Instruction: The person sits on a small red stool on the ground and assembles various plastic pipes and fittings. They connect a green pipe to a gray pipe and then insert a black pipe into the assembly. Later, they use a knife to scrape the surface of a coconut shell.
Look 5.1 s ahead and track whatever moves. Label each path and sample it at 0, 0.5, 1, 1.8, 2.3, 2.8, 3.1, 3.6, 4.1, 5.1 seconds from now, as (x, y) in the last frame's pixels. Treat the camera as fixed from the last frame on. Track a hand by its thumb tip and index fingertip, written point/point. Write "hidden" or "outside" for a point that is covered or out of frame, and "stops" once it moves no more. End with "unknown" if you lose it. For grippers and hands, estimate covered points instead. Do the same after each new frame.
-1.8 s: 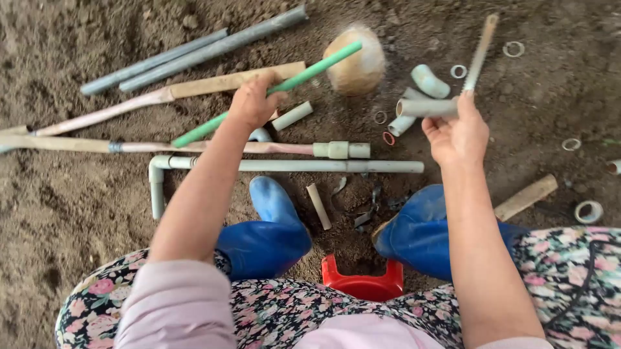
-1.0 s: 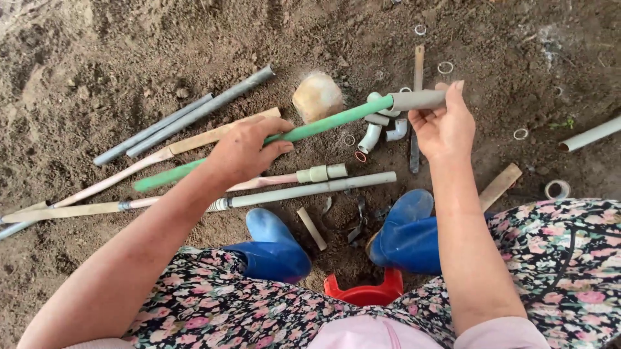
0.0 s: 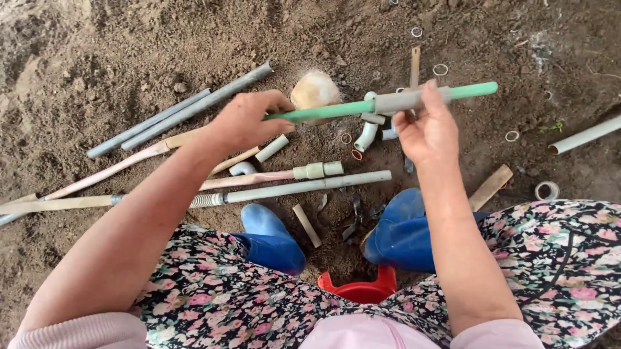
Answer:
green pipe: (359, 108) (360, 112) (356, 122) (359, 121) (408, 105) (414, 118) (408, 117) (421, 97) (468, 99) (436, 109)
short gray pipe sleeve: (411, 100) (393, 106) (367, 119) (396, 117) (438, 109) (430, 117) (427, 116) (448, 93) (496, 96) (458, 107)
long tan and pink joined pipe: (165, 144) (165, 144) (165, 144) (165, 144) (165, 144) (164, 144) (161, 147) (117, 171) (132, 177) (110, 183)
left hand: (293, 133)/(291, 114) (298, 135)/(296, 113) (296, 139)/(291, 137) (266, 141)/(266, 133) (238, 157)/(233, 144) (243, 129)/(242, 118) (243, 132)/(240, 128) (227, 152)/(220, 134) (272, 145)/(260, 137) (280, 134)/(263, 137)
right hand: (428, 83)/(420, 91) (411, 89)/(402, 96) (373, 109)/(374, 110) (402, 101)/(393, 108) (446, 98)/(437, 106) (436, 119)/(433, 113) (434, 115)/(431, 114) (464, 77)/(453, 90) (511, 87)/(505, 90) (481, 89)/(471, 94)

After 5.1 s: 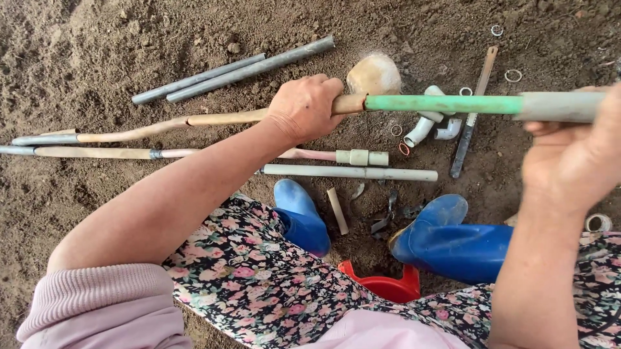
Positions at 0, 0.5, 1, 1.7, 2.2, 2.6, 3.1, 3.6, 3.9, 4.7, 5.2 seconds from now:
green pipe: (543, 106) (557, 112) (515, 125) (521, 108) (523, 114) (528, 116) (517, 115) (510, 116) (498, 121) (472, 122) (446, 122)
short gray pipe sleeve: (572, 107) (479, 113) (409, 129) (492, 109) (539, 114) (558, 116) (546, 117) (542, 119) (534, 123) (409, 122) (387, 123)
long tan and pink joined pipe: (187, 120) (195, 124) (211, 131) (211, 126) (205, 127) (199, 127) (195, 125) (196, 125) (197, 129) (193, 123) (197, 132)
left hand: (353, 107)/(333, 107) (354, 118)/(337, 109) (364, 147)/(358, 126) (348, 134)/(337, 122) (356, 138)/(340, 114) (358, 129)/(338, 116) (358, 131)/(338, 116) (356, 126)/(335, 114) (349, 136)/(335, 129) (359, 121)/(346, 114) (342, 147)/(340, 130)
right hand: (617, 89)/(588, 95) (491, 100)/(481, 99) (408, 120)/(417, 118) (526, 88)/(529, 92) (604, 95)/(572, 99) (615, 97)/(595, 102) (600, 101)/(584, 105) (600, 102)/(583, 104) (602, 110)/(562, 102) (448, 101)/(450, 97) (407, 108)/(409, 107)

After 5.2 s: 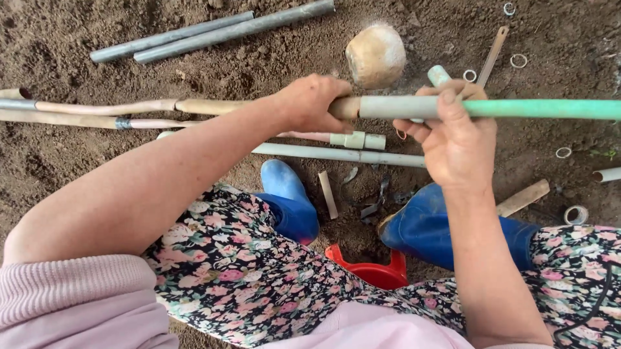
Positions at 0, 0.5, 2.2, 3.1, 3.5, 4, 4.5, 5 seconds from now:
green pipe: (475, 108) (375, 114) (299, 88) (332, 81) (329, 74) (342, 107) (345, 114) (339, 94)
short gray pipe sleeve: (411, 107) (335, 115) (273, 91) (309, 82) (300, 75) (319, 105) (322, 114) (318, 98)
long tan and pink joined pipe: (177, 105) (153, 110) (117, 101) (117, 95) (118, 93) (128, 101) (129, 103) (145, 98)
straight light gray pipe: (609, 174) (609, 174) (617, 74) (538, 77) (504, 123) stops
left hand: (347, 128)/(345, 109) (338, 139)/(352, 100) (290, 108)/(287, 94) (294, 102)/(287, 87) (293, 100)/(280, 80) (295, 118)/(296, 100) (297, 127)/(296, 101) (92, 97)/(79, 95)
right hand: (439, 89)/(440, 88) (360, 112)/(366, 106) (594, 77)/(608, 72) (465, 82)/(472, 75) (474, 122)/(477, 123) (356, 145)/(358, 128) (340, 134)/(350, 114) (356, 106)/(351, 113)

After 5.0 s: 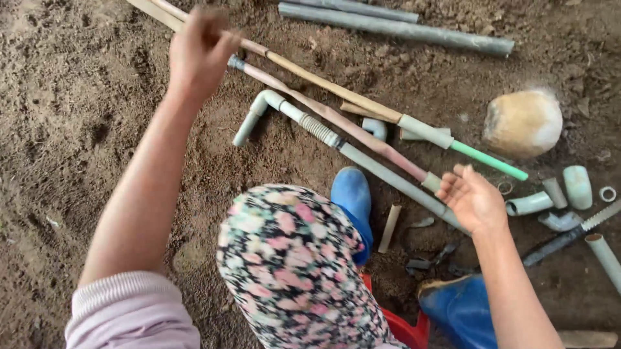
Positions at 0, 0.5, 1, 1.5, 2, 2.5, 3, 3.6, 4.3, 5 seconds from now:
green pipe: (453, 145) (453, 145) (453, 145) (453, 145) (451, 136) (503, 161) (496, 188) (504, 192) hidden hidden
short gray pipe sleeve: (425, 132) (425, 132) (425, 132) (425, 132) (427, 129) (456, 138) (451, 160) (457, 166) (514, 192) (516, 178)
long tan and pink joined pipe: (267, 53) (267, 53) (267, 53) (267, 53) (269, 52) (254, 61) (255, 71) (276, 81) (282, 84) (282, 70)
dark gray-black pipe: (344, 6) (344, 6) (330, 10) (560, 99) outside outside outside outside outside outside
dusty dark gray pipe: (396, 28) (396, 28) (378, 50) (374, 95) stops
left hand: (244, 46)/(235, 38) (328, 48)/(325, 33) (357, 30)/(358, 19) (508, 121)/(525, 93) (423, 146)/(434, 120) (483, 180)/(480, 147) (477, 205)/(478, 172) (437, 204)/(472, 167) (468, 197)/(458, 167) (474, 178)/(474, 155)
right hand: (468, 167)/(456, 170) (443, 192)/(433, 194) (440, 188)/(432, 188) (461, 185)/(474, 154) outside outside outside outside outside outside

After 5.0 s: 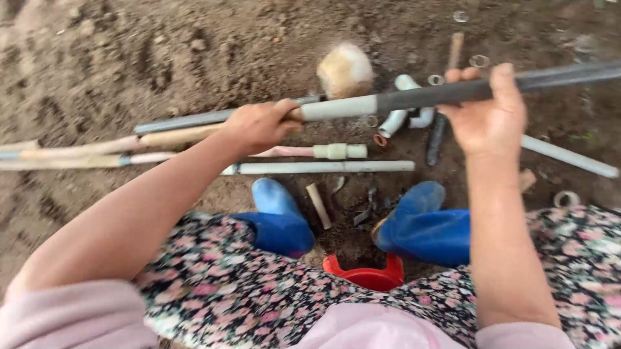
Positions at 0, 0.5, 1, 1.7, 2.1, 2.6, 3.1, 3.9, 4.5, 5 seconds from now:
green pipe: hidden hidden hidden hidden hidden hidden hidden hidden (383, 114) (368, 114)
short gray pipe sleeve: (338, 108) (356, 113) (349, 96) (343, 106) (341, 108) (341, 113) (350, 121) (344, 122) (344, 118) (333, 118)
long tan and pink joined pipe: (141, 142) (138, 156) (113, 129) (135, 121) (144, 124) (149, 133) (161, 137) (154, 140) (155, 143) (160, 140)
dark gray-black pipe: (519, 82) (447, 99) (429, 94) (499, 102) (543, 96) (557, 93) (525, 102) (515, 108) (497, 103) (554, 116)
left hand: (300, 126)/(296, 111) (314, 128)/(311, 115) (307, 116)/(302, 93) (306, 122)/(309, 99) (311, 125)/(308, 96) (318, 133)/(309, 113) (321, 143)/(321, 114) (333, 138)/(323, 117) (329, 138)/(316, 122) (320, 134)/(311, 114)
right hand: (505, 65)/(482, 73) (485, 79)/(478, 78) (469, 81)/(460, 78) (453, 83)/(443, 92) (459, 80)/(445, 94) (423, 85)/(410, 86) (383, 106)/(390, 109) (378, 109)/(380, 107) (406, 94)/(399, 97) (492, 110)/(480, 120)

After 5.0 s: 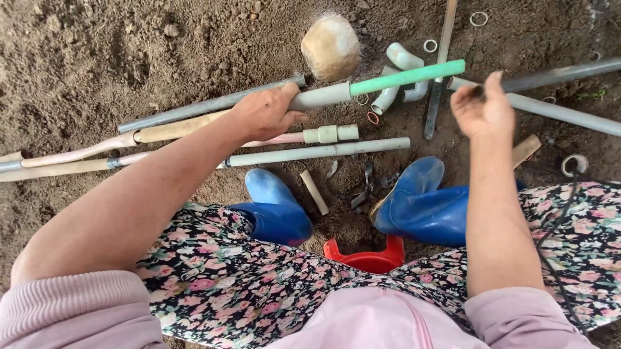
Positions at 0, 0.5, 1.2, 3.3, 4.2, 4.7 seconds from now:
green pipe: (357, 88) (361, 91) (371, 75) hidden (315, 88) (320, 98)
short gray pipe sleeve: (320, 96) (321, 99) (523, 36) hidden hidden hidden
long tan and pink joined pipe: (136, 137) (128, 139) (127, 139) hidden (105, 142) (108, 145)
gray pipe with elbow and ribbed section: (272, 156) (272, 156) (272, 156) (384, 2) outside outside
right hand: (492, 72)/(479, 84) (321, 115)/(326, 100) (542, 31)/(524, 30) (479, 87)/(501, 73) (501, 58)/(501, 58) (487, 57)/(492, 50)

